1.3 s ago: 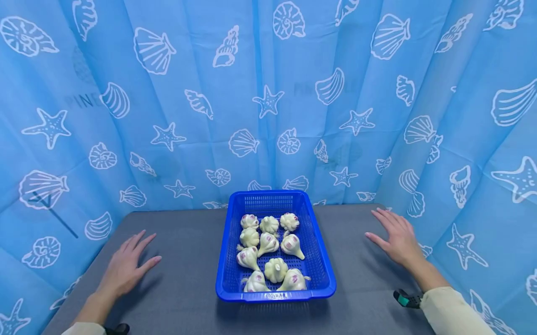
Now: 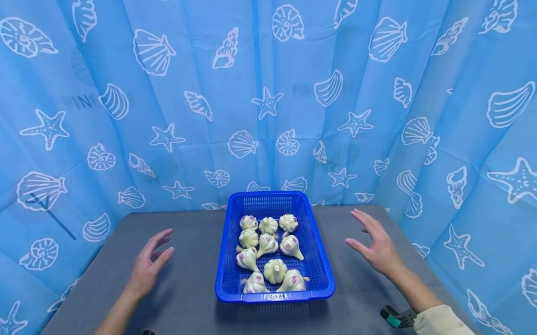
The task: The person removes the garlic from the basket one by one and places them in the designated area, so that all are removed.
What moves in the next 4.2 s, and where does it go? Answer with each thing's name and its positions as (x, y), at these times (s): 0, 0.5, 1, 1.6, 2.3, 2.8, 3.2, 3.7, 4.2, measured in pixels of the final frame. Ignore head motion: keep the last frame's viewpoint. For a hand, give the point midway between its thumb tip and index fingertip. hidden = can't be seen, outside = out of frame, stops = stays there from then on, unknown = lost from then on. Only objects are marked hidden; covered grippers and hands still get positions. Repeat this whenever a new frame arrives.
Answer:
left hand: (174, 239) (182, 241) (199, 237) (216, 232) (226, 241) (228, 243) (232, 243) (234, 246) (235, 247)
right hand: (354, 227) (345, 224) (332, 218) (316, 199) (294, 193) (283, 200) (280, 203) (272, 210) (266, 226)

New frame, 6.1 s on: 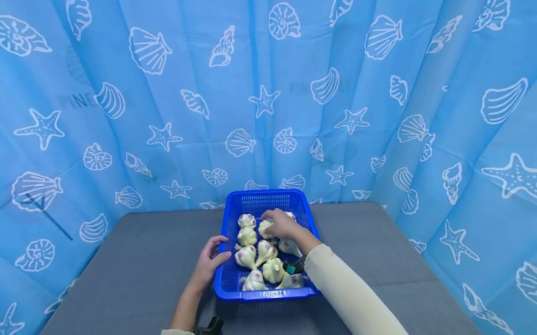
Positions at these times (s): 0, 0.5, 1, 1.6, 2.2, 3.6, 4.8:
white garlic bulb with purple streaks: (267, 229) (269, 224) (279, 219) (303, 199) (324, 205) (339, 219) (331, 220)
right hand: (268, 226) (269, 223) (281, 215) (308, 196) (331, 202) (344, 216) (339, 219)

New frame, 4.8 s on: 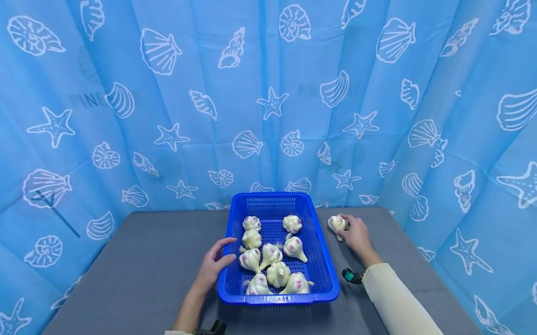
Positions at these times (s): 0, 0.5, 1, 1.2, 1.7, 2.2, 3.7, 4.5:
white garlic bulb with purple streaks: (337, 224) (332, 220) (328, 217) stops
right hand: (345, 224) (341, 221) (338, 220) (338, 219) (342, 209) (333, 193) (293, 201) (287, 226)

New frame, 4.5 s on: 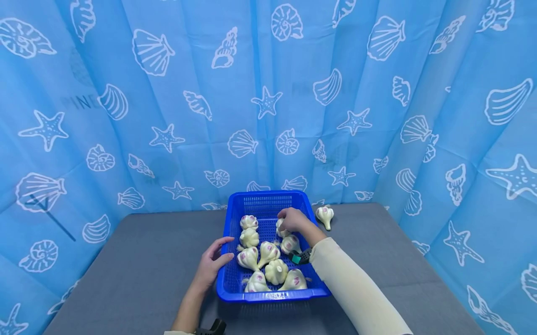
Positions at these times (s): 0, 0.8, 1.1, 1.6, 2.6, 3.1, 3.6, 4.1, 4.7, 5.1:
white garlic bulb with purple streaks: (283, 227) (281, 231) (280, 228) (282, 215) (304, 196) (318, 195) (329, 202) (338, 210) (345, 218) (344, 220)
right hand: (284, 224) (280, 228) (279, 224) (285, 215) (310, 195) (325, 195) (336, 202) (347, 211) (355, 221) (354, 223)

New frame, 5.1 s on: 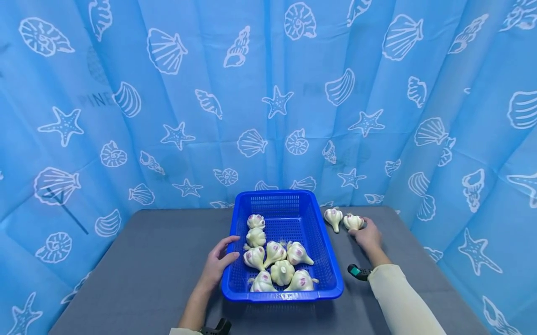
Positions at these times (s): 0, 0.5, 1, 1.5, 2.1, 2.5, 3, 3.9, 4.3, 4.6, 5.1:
right hand: (364, 226) (365, 225) (365, 224) (362, 223) (350, 206) (336, 196) (313, 196) (290, 225) (287, 242) (288, 248) (290, 251)

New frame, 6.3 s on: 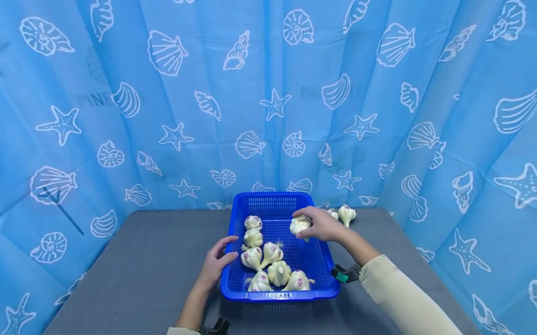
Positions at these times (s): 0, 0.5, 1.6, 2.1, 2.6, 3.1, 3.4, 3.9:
white garlic bulb with purple streaks: (300, 226) (315, 212) (346, 225) (356, 234) (364, 235) (366, 239) stops
right hand: (300, 226) (317, 210) (350, 220) (359, 227) (372, 228) (379, 229) (381, 231) (376, 234)

